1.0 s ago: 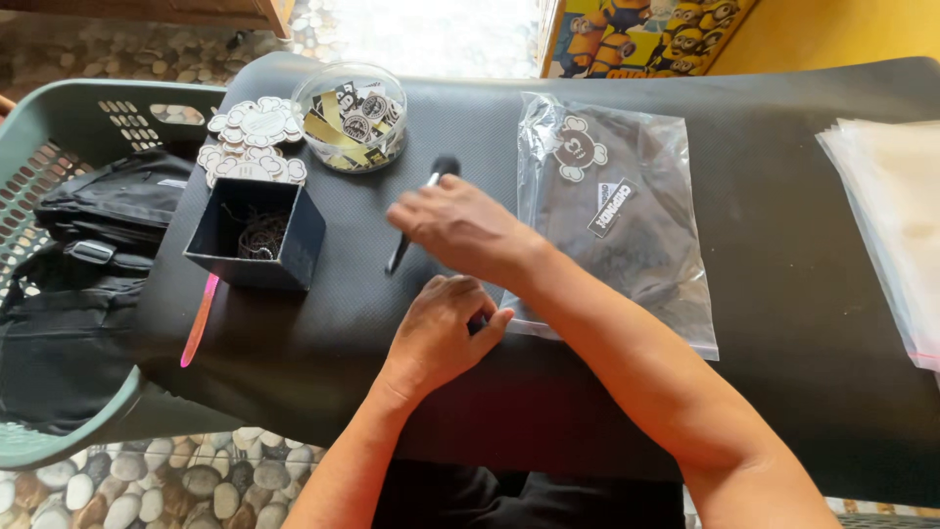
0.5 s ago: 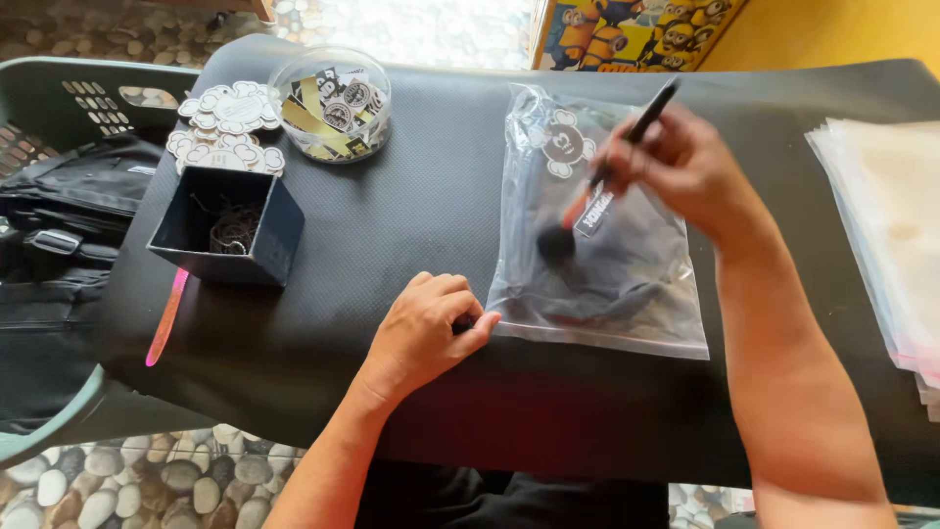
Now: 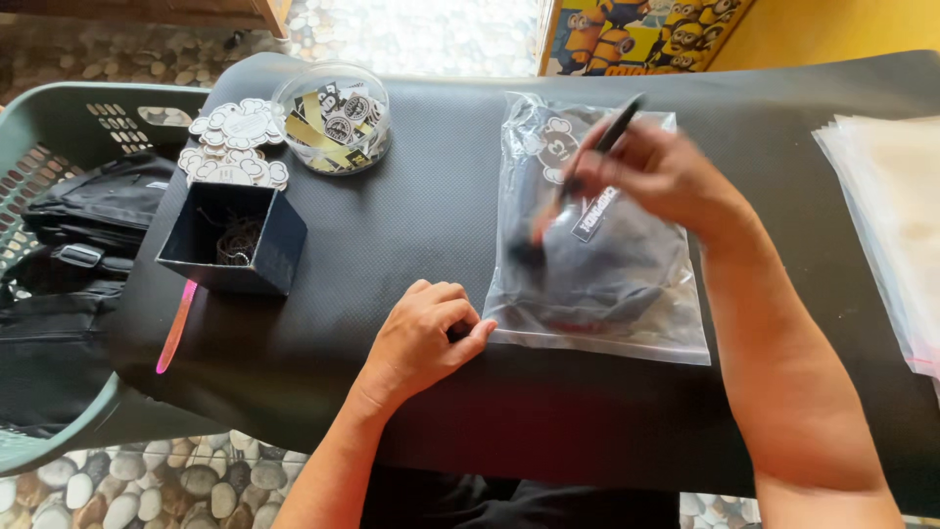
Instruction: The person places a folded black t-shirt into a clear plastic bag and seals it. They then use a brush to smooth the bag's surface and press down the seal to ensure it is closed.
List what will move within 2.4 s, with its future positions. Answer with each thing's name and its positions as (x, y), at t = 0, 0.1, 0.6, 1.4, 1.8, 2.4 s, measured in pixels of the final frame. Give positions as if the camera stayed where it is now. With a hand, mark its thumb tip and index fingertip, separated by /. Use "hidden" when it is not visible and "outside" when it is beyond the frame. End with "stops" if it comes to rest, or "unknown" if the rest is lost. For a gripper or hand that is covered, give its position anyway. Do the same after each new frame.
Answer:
black makeup brush: (577, 182) (673, 85) (714, 126) (730, 182) (717, 129) (609, 150)
left hand: (493, 323)/(465, 336) (492, 322)/(464, 336) (544, 245)/(516, 203) (503, 167)/(496, 166) (507, 165)/(498, 165) (513, 169)/(500, 163)
right hand: (588, 167)/(579, 153) (661, 83)/(670, 79) (723, 114)/(731, 115) (741, 140)/(744, 150) (726, 121)/(727, 121) (633, 145)/(614, 139)

